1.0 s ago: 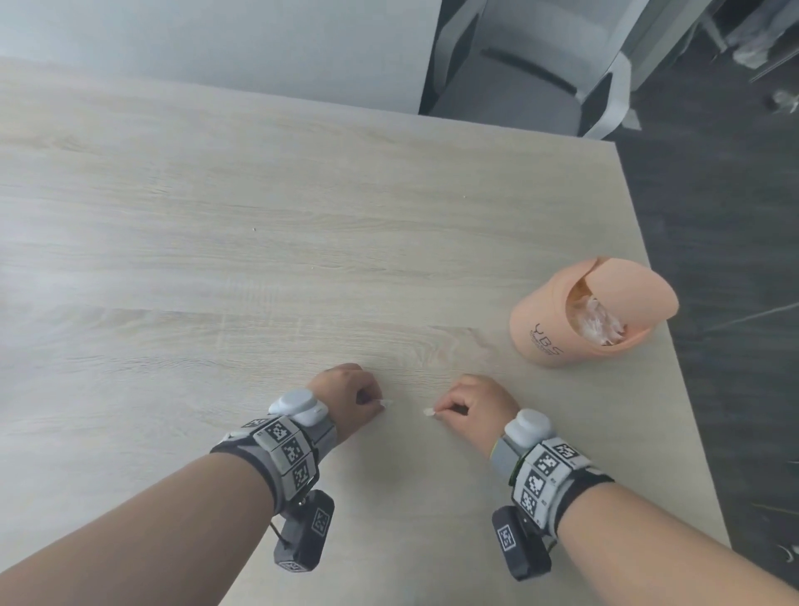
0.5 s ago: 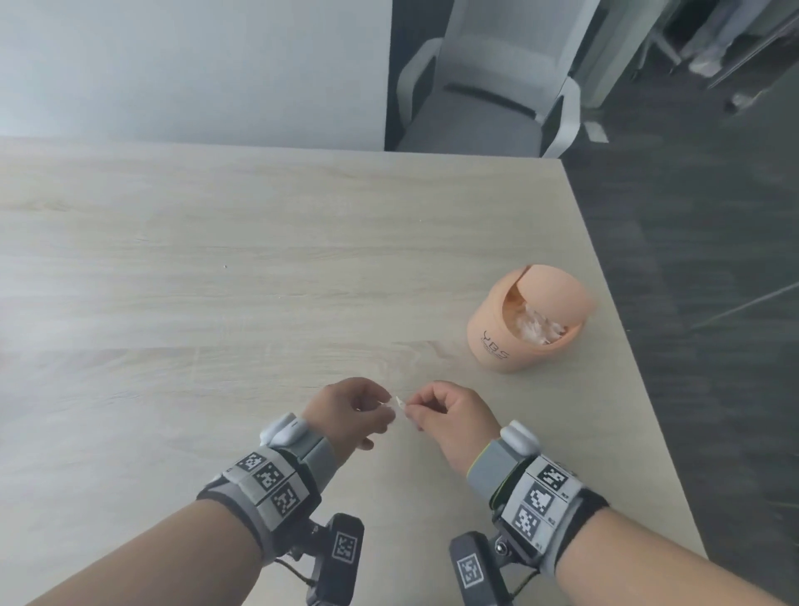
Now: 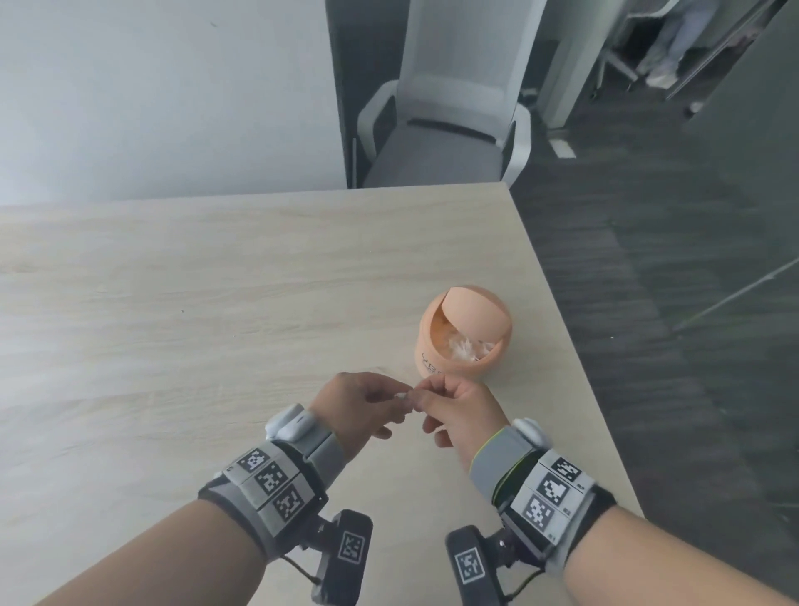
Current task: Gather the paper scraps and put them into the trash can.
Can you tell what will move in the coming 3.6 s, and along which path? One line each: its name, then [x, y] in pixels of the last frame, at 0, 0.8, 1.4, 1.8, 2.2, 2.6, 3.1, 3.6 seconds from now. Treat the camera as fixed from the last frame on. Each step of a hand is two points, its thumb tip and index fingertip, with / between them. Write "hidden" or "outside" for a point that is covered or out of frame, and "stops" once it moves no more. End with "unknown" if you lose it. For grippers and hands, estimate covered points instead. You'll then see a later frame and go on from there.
peach mini trash can with swing lid: [463, 334] [463, 334] [459, 328] [459, 327] [468, 335] [460, 338] [400, 361] [354, 397]
left hand: [409, 401]/[415, 397] [434, 353]/[441, 341] [479, 383]/[469, 357] [478, 380]/[460, 362] [418, 349]/[419, 320] [442, 378]/[430, 315] [407, 406]/[369, 319] [374, 445]/[324, 351]
right hand: [409, 394]/[414, 399] [528, 322]/[519, 330] [485, 328]/[488, 330] [488, 327]/[487, 334] [494, 316]/[494, 329] [496, 296]/[487, 295] [416, 342]/[412, 313] [356, 369]/[350, 335]

